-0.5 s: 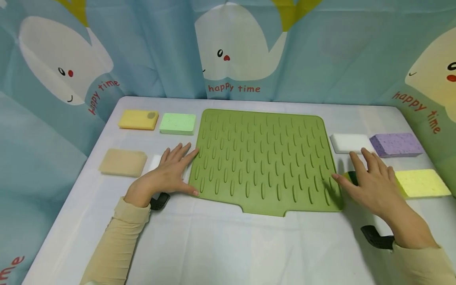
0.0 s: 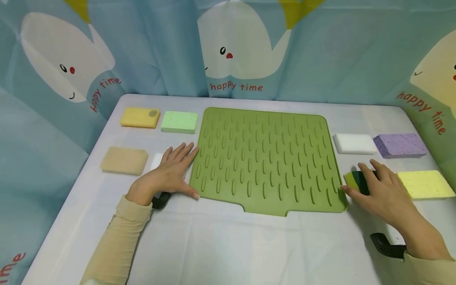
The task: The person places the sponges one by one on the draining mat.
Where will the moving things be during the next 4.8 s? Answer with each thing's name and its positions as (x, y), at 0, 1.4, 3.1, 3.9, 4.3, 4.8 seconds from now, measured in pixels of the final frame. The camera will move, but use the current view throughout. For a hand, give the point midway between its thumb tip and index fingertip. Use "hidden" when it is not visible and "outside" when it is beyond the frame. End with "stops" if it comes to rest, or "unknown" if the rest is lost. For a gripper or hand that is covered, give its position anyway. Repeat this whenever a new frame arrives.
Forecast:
yellow sponge with dark green scouring side: (362, 182) (365, 182) (343, 166) (315, 166) (300, 165) (283, 166)
right hand: (362, 174) (370, 172) (344, 167) (318, 166) (302, 166) (287, 166)

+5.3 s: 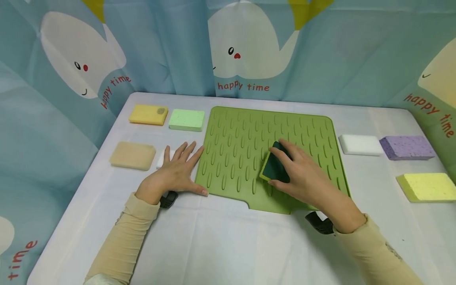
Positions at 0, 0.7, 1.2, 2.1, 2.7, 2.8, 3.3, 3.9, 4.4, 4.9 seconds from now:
yellow sponge with dark green scouring side: (276, 165) (264, 165) (257, 164) (237, 167) (224, 167) (221, 168) (213, 168) stops
right hand: (279, 165) (269, 163) (262, 163) (242, 166) (227, 168) (225, 169) (217, 169) (216, 170) (222, 165) (240, 159)

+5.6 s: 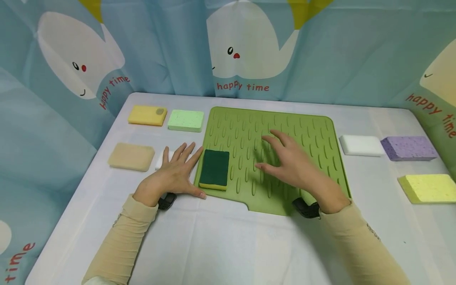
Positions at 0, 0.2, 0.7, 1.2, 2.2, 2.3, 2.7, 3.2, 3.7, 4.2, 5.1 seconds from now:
white sponge: (362, 145) (362, 145) (362, 145) (362, 145) (362, 145) (362, 145) (349, 142) stops
right hand: (269, 151) (277, 150) (302, 148) (321, 147) (359, 140) (361, 142) (363, 142) (360, 138) (363, 139) (365, 140) (359, 138)

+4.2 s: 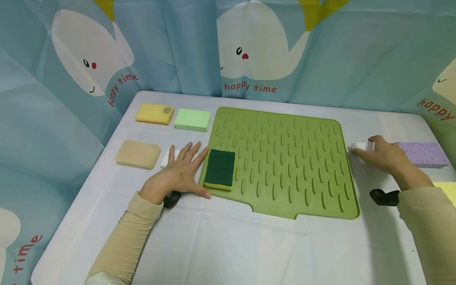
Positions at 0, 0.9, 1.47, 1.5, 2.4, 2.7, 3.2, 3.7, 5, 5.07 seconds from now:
white sponge: (364, 146) (364, 146) (359, 145) (359, 145) (344, 146) (339, 148) (329, 151) (322, 151) (289, 164) (287, 165)
right hand: (374, 144) (368, 142) (363, 141) (362, 141) (347, 146) (343, 148) (332, 151) (325, 152) (289, 169) (287, 169)

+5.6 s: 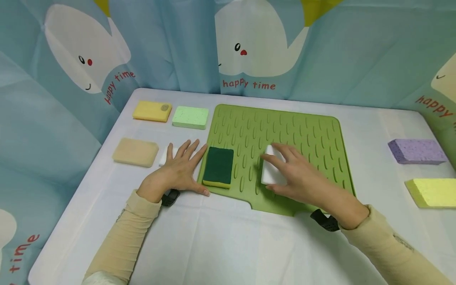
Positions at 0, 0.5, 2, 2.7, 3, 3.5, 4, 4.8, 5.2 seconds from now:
white sponge: (274, 167) (261, 171) (256, 174) stops
right hand: (273, 171) (263, 171) (259, 176) (269, 177) (268, 178) (266, 179) (284, 168) (316, 165) (330, 166)

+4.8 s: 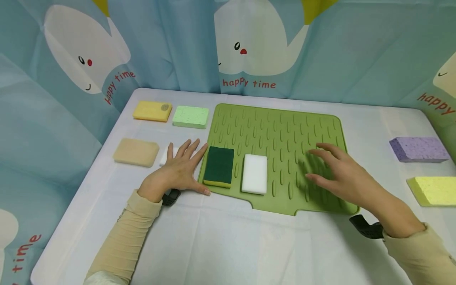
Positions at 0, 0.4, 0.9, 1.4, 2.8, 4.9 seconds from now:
right hand: (317, 164) (331, 165) (351, 165) (371, 166) (417, 173) unknown

